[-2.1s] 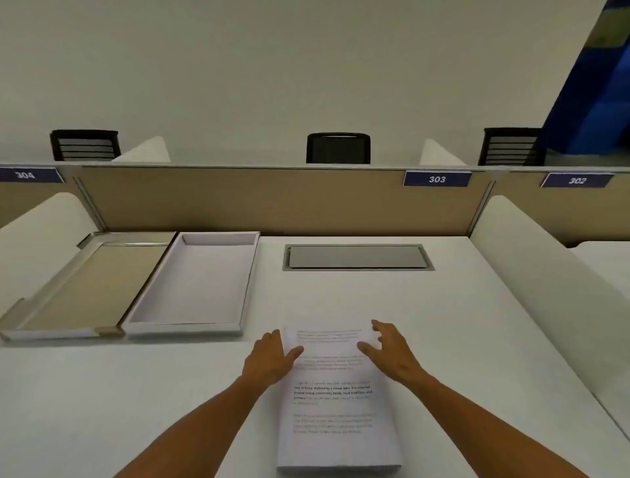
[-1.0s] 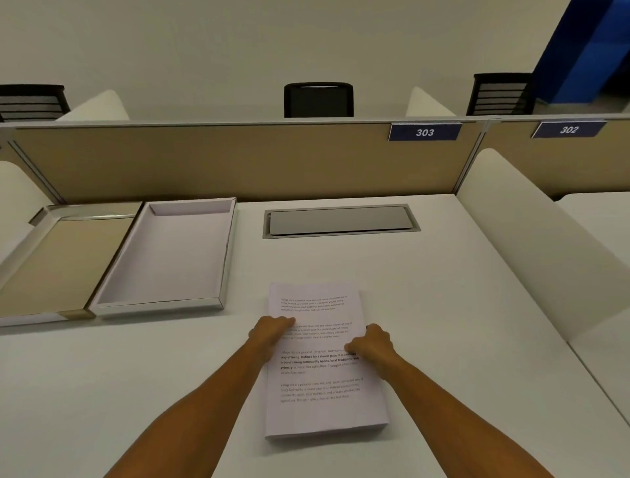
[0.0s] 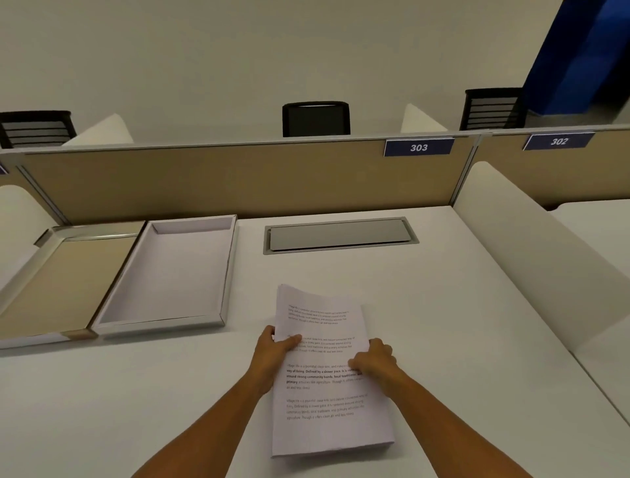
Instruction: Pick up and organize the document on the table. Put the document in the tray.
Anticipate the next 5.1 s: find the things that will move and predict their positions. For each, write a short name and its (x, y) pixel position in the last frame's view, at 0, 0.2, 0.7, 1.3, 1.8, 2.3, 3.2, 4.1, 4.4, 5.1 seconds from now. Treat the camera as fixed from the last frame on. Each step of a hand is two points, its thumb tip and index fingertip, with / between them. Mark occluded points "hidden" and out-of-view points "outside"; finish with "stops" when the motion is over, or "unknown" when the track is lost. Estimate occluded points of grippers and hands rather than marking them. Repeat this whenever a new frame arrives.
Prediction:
stack of printed white paper: (327, 367) (327, 364) (330, 345) (319, 338) (317, 343) (319, 346) (319, 346) (306, 336) (279, 330) (181, 264)
left hand: (302, 338)/(290, 331) (303, 335)/(292, 327) (299, 323)/(286, 308) (285, 340)/(268, 317) (287, 349)/(272, 325) (286, 351)/(270, 324) (289, 355)/(279, 332) (281, 341)/(271, 326) (254, 328)/(250, 323) (147, 257)/(154, 263)
right hand: (351, 365)/(364, 351) (345, 346)/(351, 346) (365, 326)/(366, 311) (346, 337)/(356, 310) (339, 344)/(345, 320) (338, 354)/(348, 315) (338, 352)/(344, 324) (326, 332)/(331, 321) (296, 316)/(306, 315) (198, 253)/(211, 254)

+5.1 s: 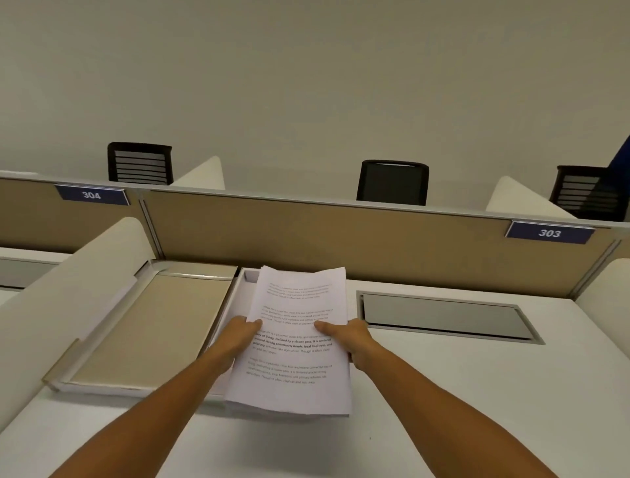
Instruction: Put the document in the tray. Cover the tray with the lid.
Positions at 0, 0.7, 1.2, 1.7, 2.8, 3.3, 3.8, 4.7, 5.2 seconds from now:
stack of printed white paper: (294, 337) (272, 330) (273, 335) (274, 336) (274, 336) (274, 336) (274, 336) hidden hidden
gold cardboard tray lid: (154, 327) (154, 327) (154, 327) (154, 327) (140, 310) (191, 284) (230, 304) (272, 330) (272, 334)
left hand: (261, 322)/(263, 328) (242, 317)/(243, 323) (245, 320)/(238, 324) (206, 320)/(206, 318) (158, 363)/(98, 364) (193, 350)/(154, 332) (170, 358)/(186, 367) (199, 355)/(194, 342) (201, 359)/(198, 346)
right hand: (315, 328)/(324, 329) (304, 319)/(295, 323) (307, 322)/(299, 325) (300, 317)/(310, 312) (204, 306)/(205, 294) (151, 252)/(150, 269) (255, 284)/(249, 279) (310, 365)/(331, 346) (305, 378)/(323, 351)

